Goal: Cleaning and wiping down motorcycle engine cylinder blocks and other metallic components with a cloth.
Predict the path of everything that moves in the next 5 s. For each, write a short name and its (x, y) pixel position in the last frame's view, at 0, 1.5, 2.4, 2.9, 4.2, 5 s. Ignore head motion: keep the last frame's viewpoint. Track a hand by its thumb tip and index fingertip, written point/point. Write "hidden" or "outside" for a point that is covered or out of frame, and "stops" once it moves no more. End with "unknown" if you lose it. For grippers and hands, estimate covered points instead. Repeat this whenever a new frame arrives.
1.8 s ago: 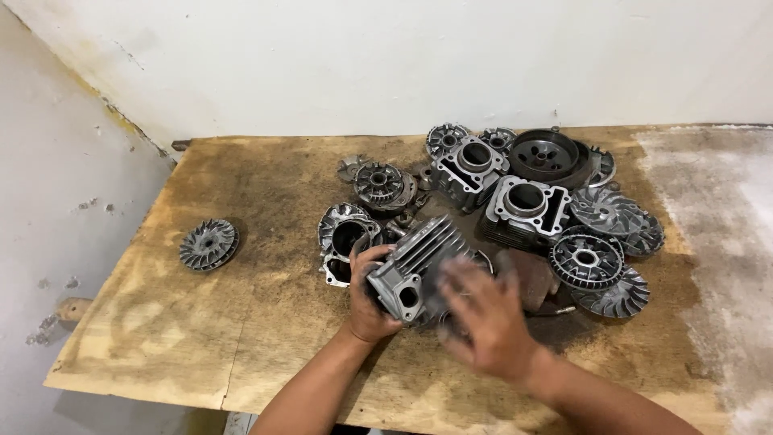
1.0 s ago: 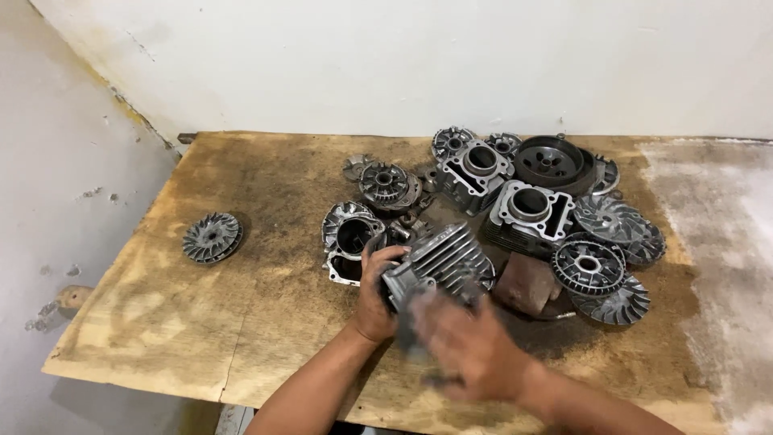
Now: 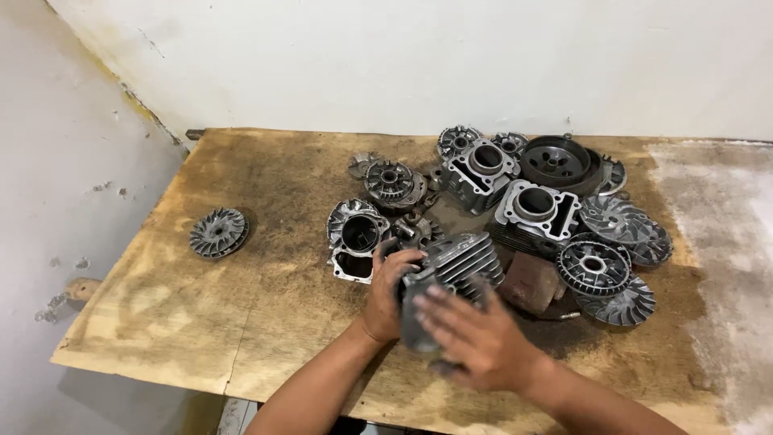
finned metal cylinder block: (449, 278) (451, 280) (445, 275) (430, 271) (422, 269) (421, 264)
dark gray abrasive cloth: (420, 314) (430, 317) (433, 303) (467, 264) (480, 263) (477, 261)
left hand: (426, 279)/(419, 263) (448, 311)/(417, 263) (445, 317)/(410, 261) (438, 305)/(400, 251) (431, 303)/(382, 245) (427, 296)/(385, 239)
right hand: (423, 365)/(417, 316) (430, 370)/(422, 333) (426, 369)/(425, 318) (457, 319)/(458, 264) (471, 308)/(473, 252) (460, 313)/(474, 252)

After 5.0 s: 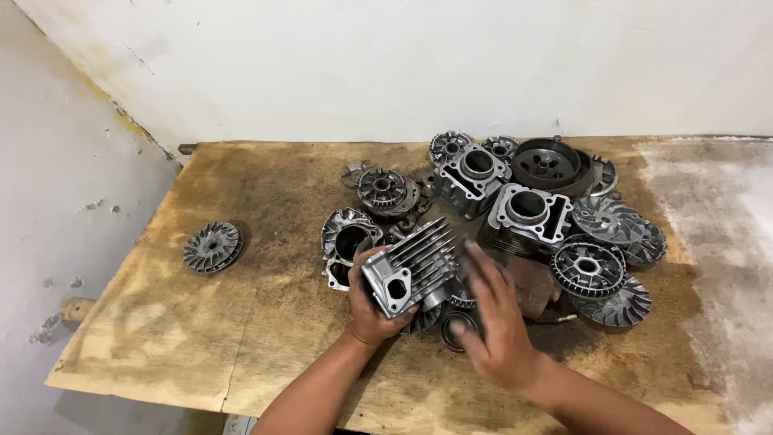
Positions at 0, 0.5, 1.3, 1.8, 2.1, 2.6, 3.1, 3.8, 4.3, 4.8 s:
finned metal cylinder block: (412, 271) (417, 275) (427, 278) (431, 281) (434, 285) (435, 288) (438, 292) (435, 290) (436, 292) (432, 286)
dark gray abrasive cloth: (466, 266) (441, 299) (450, 308) (453, 295) (455, 299) (454, 300) (454, 312) (462, 282) (461, 290) (459, 299)
left hand: (418, 302)/(375, 247) (429, 313)/(391, 255) (433, 315)/(394, 253) (436, 317)/(406, 254) (438, 319)/(410, 259) (434, 326)/(411, 260) (435, 329)/(412, 259) (434, 326)/(411, 260) (437, 331)/(415, 263) (435, 322)/(408, 259)
right hand: (451, 318)/(462, 257) (431, 339)/(434, 286) (448, 333)/(439, 314) (453, 308)/(447, 304) (459, 306)/(444, 302) (451, 311)/(449, 301) (459, 317)/(449, 320) (463, 295)/(447, 301) (460, 298)/(454, 300) (450, 315)/(443, 309)

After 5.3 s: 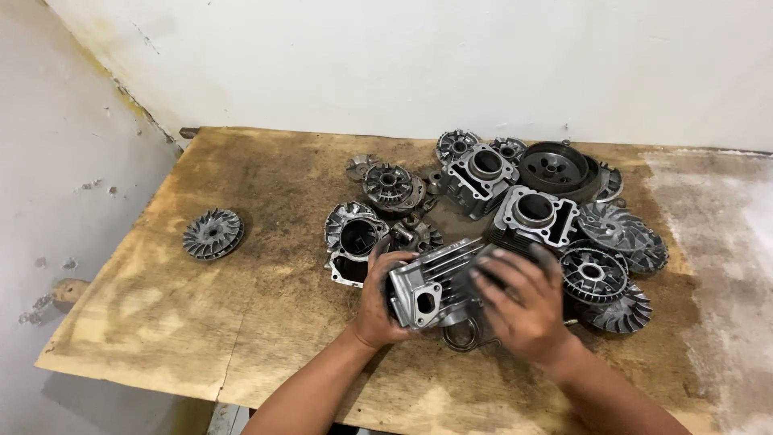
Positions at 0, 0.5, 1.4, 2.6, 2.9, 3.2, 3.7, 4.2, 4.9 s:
finned metal cylinder block: (437, 285) (445, 292) (446, 293) (444, 292) (440, 288) (435, 280) (426, 275) (422, 266) (421, 262)
dark gray abrasive cloth: (488, 271) (468, 309) (467, 309) (463, 309) (472, 283) (473, 274) (452, 296) (485, 253) (486, 248)
left hand: (438, 324)/(408, 257) (439, 336)/(420, 264) (444, 333)/(426, 261) (434, 338)/(422, 262) (439, 328)/(417, 259) (434, 325)/(412, 253) (432, 311)/(401, 251) (422, 296)/(384, 245) (418, 294)/(380, 244)
right hand: (476, 282)/(474, 276) (473, 306)/(466, 304) (479, 316)/(468, 306) (471, 324)/(461, 317) (478, 298)/(469, 295) (470, 293)/(469, 281) (437, 342)/(446, 303) (462, 312)/(481, 252) (457, 296)/(478, 248)

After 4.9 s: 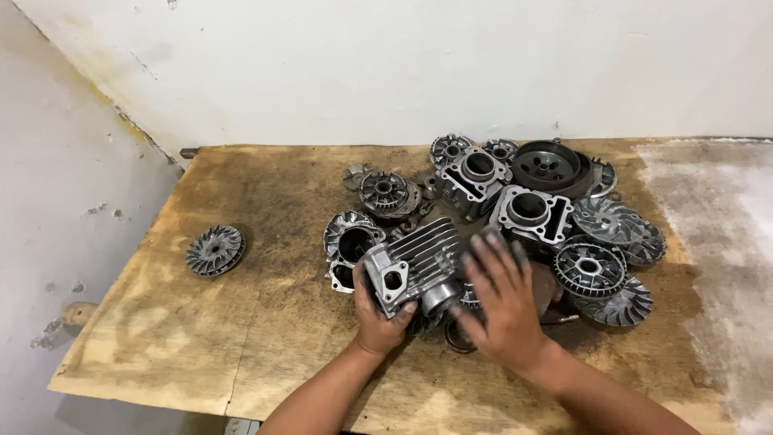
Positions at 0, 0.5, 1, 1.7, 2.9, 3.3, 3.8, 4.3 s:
finned metal cylinder block: (414, 268) (415, 266) (414, 267) (416, 270) (437, 287) (429, 288) (423, 284) (418, 269)
dark gray abrasive cloth: (476, 251) (446, 282) (468, 259) (473, 255) (441, 313) (465, 263) (453, 310) (469, 273)
left hand: (412, 300)/(374, 253) (413, 298)/(372, 252) (414, 297)/(374, 252) (413, 303)/(376, 252) (388, 267)/(432, 272) (377, 263)/(419, 281) (372, 265)/(423, 265) (374, 266)/(424, 259)
right hand: (450, 300)/(467, 252) (430, 335)/(433, 296) (443, 325)/(442, 278) (463, 306)/(456, 267) (448, 387)/(425, 336) (457, 339)/(442, 279) (460, 386)/(440, 329) (452, 346)/(446, 295)

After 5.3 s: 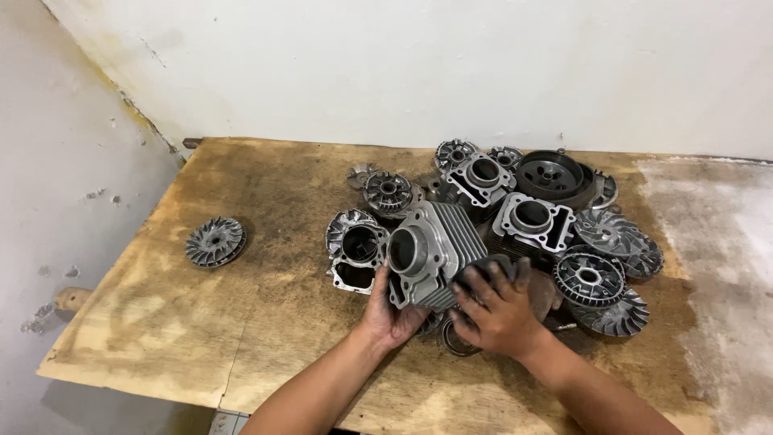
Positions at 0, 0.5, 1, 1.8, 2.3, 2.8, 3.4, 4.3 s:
finned metal cylinder block: (435, 255) (437, 248) (433, 245) (438, 252) (436, 253) (434, 254) (431, 261) (453, 303)
dark gray abrasive cloth: (486, 275) (448, 296) (465, 272) (461, 273) (451, 288) (468, 275) (481, 266) (483, 276)
left hand: (390, 255)/(420, 251) (391, 258)/(419, 256) (386, 254)/(419, 255) (394, 261)/(426, 251) (398, 270)/(412, 256) (404, 269)/(418, 254) (401, 273)/(411, 255) (411, 283)/(411, 275)
right hand: (452, 311)/(449, 288) (433, 328)/(419, 307) (438, 311)/(434, 281) (440, 313)/(439, 276) (432, 338)/(425, 305) (456, 307)/(455, 282) (462, 299)/(459, 281) (503, 336)/(475, 300)

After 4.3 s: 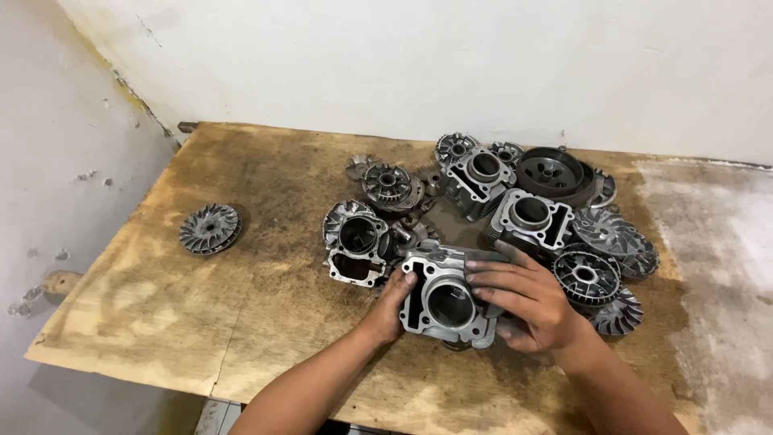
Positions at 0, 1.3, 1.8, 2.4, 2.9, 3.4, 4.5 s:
finned metal cylinder block: (449, 297) (455, 290) (455, 289) (456, 292) (459, 294) (463, 291) (435, 262)
dark gray abrasive cloth: (483, 271) (499, 272) (491, 268) (461, 287) (466, 292) (454, 308) (434, 301)
left hand: (409, 277)/(408, 268) (422, 275)/(406, 257) (421, 274)/(405, 258) (435, 284)/(415, 260) (429, 288)/(417, 256) (432, 284)/(421, 256) (391, 274)/(383, 250)
right hand: (501, 331)/(474, 295) (500, 312)/(495, 269) (500, 277)/(489, 268) (458, 313)/(448, 289) (467, 315)/(460, 287) (434, 359)/(439, 333) (432, 333)/(422, 322)

